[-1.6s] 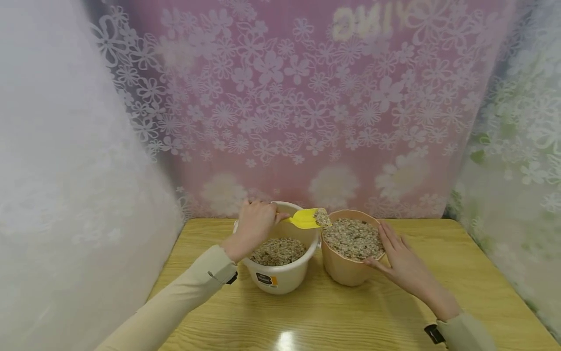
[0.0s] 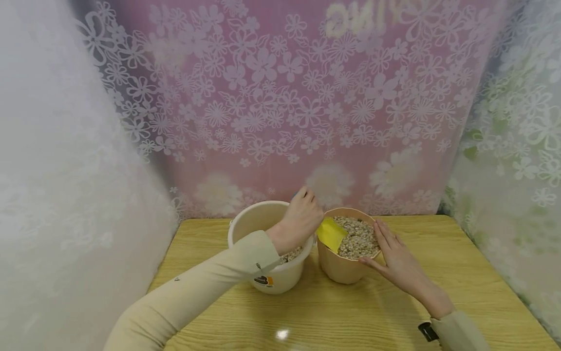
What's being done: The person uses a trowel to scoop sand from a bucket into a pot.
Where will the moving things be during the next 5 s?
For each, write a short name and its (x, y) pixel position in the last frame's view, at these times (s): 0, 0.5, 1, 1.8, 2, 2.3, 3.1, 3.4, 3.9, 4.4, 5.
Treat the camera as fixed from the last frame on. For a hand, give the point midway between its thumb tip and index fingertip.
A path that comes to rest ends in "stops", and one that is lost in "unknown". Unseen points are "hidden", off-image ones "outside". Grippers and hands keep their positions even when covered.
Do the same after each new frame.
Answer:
yellow plastic trowel: (329, 232) (311, 213) (267, 225) (257, 249) (262, 247) (273, 239) (276, 237) (272, 236) (264, 235) stops
left hand: (318, 214) (289, 209) (254, 220) (254, 236) (258, 234) (267, 232) (268, 234) (262, 234) (254, 234) (249, 233) (250, 233)

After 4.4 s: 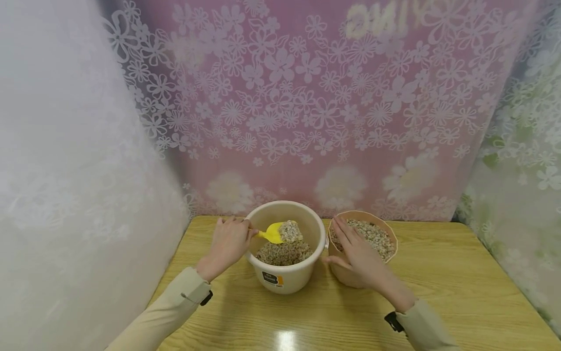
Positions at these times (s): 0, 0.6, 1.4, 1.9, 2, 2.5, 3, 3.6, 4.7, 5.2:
yellow plastic trowel: (273, 233) (273, 234) (286, 223) (323, 220) (331, 221) (349, 232) (355, 226) (349, 222) (341, 211) (302, 217)
left hand: (262, 232) (262, 232) (274, 223) (310, 217) (317, 218) (341, 229) (346, 223) (343, 216) (323, 207) (283, 223)
right hand: (335, 239) (386, 239) stops

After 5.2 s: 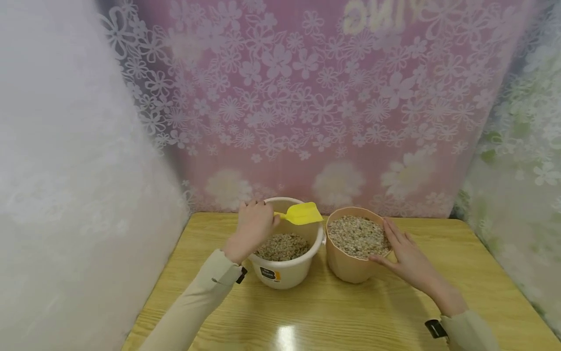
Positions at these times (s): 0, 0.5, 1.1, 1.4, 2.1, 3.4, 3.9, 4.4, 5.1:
yellow plastic trowel: (299, 214) (280, 225) (268, 239) (270, 241) (281, 236) (281, 232) (278, 231) (277, 230) (293, 226)
left hand: (281, 219) (267, 227) (262, 231) (264, 231) (272, 225) (270, 232) (266, 233) (266, 232) (280, 228)
right hand: (381, 237) (333, 233) (311, 239) (311, 239) (311, 239) (311, 239) (315, 238) (370, 234) (381, 239)

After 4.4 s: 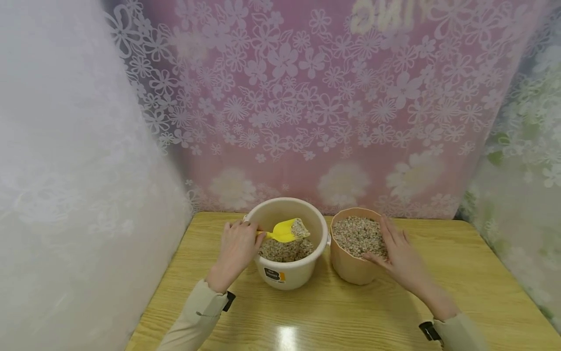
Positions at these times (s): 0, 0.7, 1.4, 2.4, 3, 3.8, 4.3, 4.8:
yellow plastic trowel: (282, 231) (298, 227) (344, 233) (345, 230) (323, 215) (275, 225) (271, 245) (277, 246)
left hand: (271, 232) (286, 229) (329, 232) (333, 218) (306, 214) (264, 223) (263, 233) (269, 238)
right hand: (376, 235) (387, 240) (390, 241) unknown

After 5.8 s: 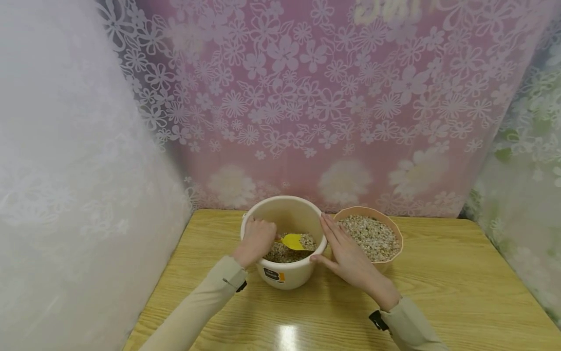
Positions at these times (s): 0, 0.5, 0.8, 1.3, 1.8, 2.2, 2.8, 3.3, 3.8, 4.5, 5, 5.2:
yellow plastic trowel: (291, 241) (292, 232) (287, 229) (282, 231) (281, 229) (285, 225) (314, 219) (335, 227) (347, 226) (345, 225) (341, 213) (329, 213)
left hand: (283, 237) (282, 231) (278, 230) (272, 232) (270, 229) (274, 226) (301, 220) (326, 226) (340, 219) (336, 211) (322, 206) (310, 209)
right hand: (322, 237) (322, 237) (322, 238) (323, 237) (367, 231) (389, 236) (390, 238) unknown

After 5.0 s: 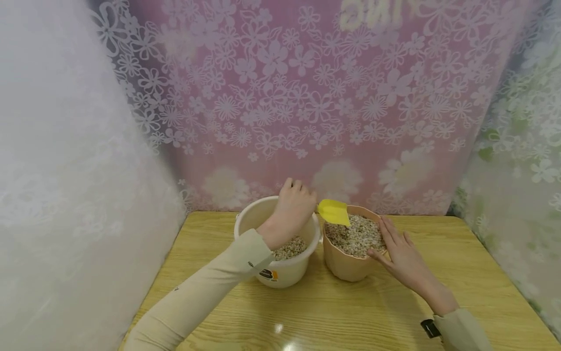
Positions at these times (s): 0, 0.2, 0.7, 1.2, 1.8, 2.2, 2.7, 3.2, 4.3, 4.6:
yellow plastic trowel: (330, 211) (319, 211) (283, 215) (263, 236) (266, 253) (271, 252) (282, 244) (282, 234) (271, 230) (270, 231)
left hand: (313, 204) (301, 208) (269, 215) (257, 228) (263, 240) (268, 240) (275, 241) (272, 231) (260, 230) (260, 230)
right hand: (379, 235) (378, 236) (367, 232) (320, 229) (311, 236) (311, 236) unknown

